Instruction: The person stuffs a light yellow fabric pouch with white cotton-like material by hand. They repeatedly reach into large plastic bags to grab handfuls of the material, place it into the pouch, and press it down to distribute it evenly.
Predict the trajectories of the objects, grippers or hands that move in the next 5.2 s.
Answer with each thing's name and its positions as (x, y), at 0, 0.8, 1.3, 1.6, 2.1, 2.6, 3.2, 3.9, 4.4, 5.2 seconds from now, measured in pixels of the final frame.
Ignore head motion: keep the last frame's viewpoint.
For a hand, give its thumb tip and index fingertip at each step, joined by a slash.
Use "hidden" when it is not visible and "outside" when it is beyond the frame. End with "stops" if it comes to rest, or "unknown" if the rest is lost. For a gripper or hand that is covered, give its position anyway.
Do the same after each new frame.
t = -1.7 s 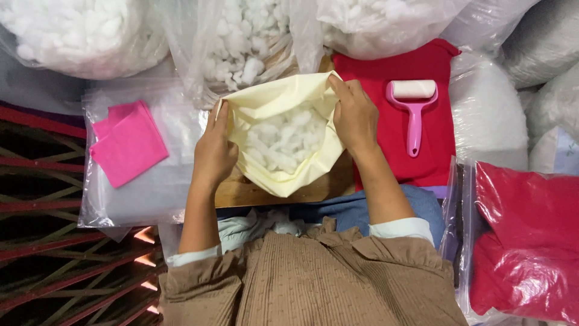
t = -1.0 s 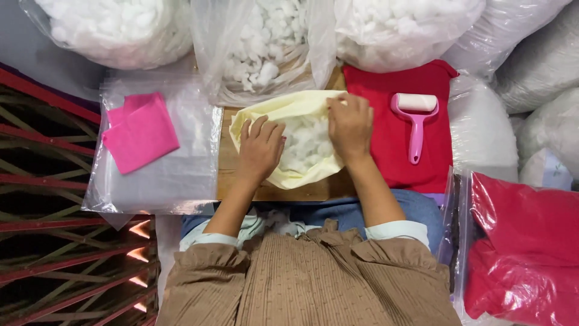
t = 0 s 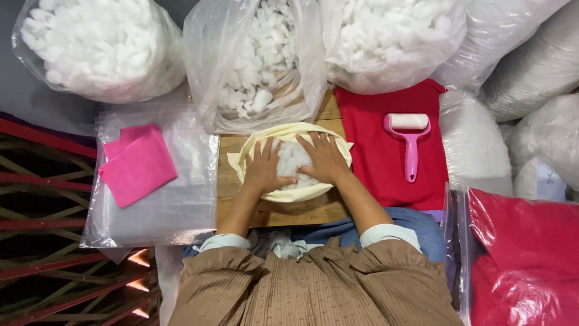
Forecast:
handful of white stuffing: hidden hidden (254, 97) (251, 91) (255, 94) (285, 107) (301, 168) (303, 171) (299, 172) (292, 174)
left hand: (297, 182)/(280, 144) (282, 160)/(281, 144) (251, 113)/(243, 93) (245, 112)/(245, 111) (252, 109)/(253, 102) (258, 115)/(260, 103) (298, 182)/(288, 159) (286, 194)/(287, 188) (285, 179)/(289, 168) (300, 192)/(292, 158)
right hand: (298, 171)/(297, 137) (299, 159)/(299, 139) (266, 119)/(260, 94) (264, 118)/(256, 105) (276, 105)/(272, 95) (303, 109)/(302, 96) (319, 192)/(314, 181) (324, 156)/(330, 154) (312, 170)/(313, 154) (303, 163)/(300, 142)

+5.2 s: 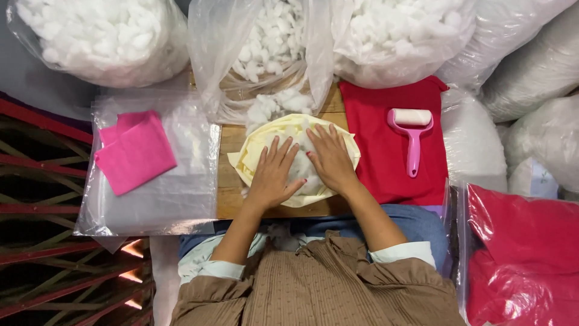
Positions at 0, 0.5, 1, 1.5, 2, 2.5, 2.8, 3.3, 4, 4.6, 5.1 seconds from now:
clump of white stuffing: (293, 100) (293, 100) (293, 100) (293, 100) (294, 100) (292, 99) (290, 157) (301, 163) (297, 165) hidden hidden
left hand: (305, 181)/(298, 147) (297, 195)/(289, 149) (324, 182)/(313, 149) (283, 188)/(286, 153) (286, 109)/(289, 91) (288, 108)/(288, 93) (270, 159)/(273, 152) (298, 178)/(292, 147) (265, 177)/(269, 162) (304, 181)/(289, 152) (252, 133)/(240, 115)
right hand: (309, 152)/(306, 131) (305, 192)/(295, 154) (338, 172)/(336, 163) (316, 189)/(303, 156) (303, 114)/(296, 93) (299, 105)/(298, 97) (309, 156)/(307, 151) (310, 158)/(310, 163) (326, 163)/(322, 150) (298, 166)/(295, 142) (289, 137)/(285, 112)

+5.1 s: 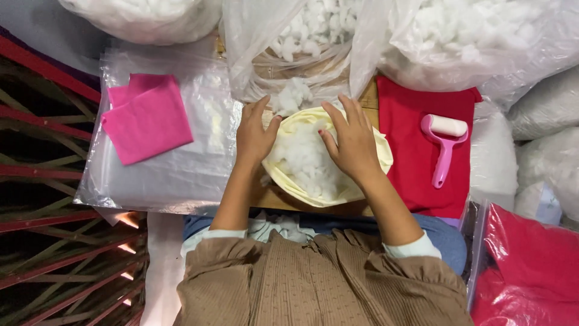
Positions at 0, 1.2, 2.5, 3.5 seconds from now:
tuft of white stuffing: (290, 97) (327, 151) (347, 144) (321, 154)
left hand: (279, 119)/(269, 97) (305, 166)/(308, 153) (289, 157)/(303, 153) (317, 156)/(314, 134)
right hand: (322, 131)/(324, 103) (349, 167)/(346, 147) (371, 149)/(373, 141) (325, 159)/(327, 135)

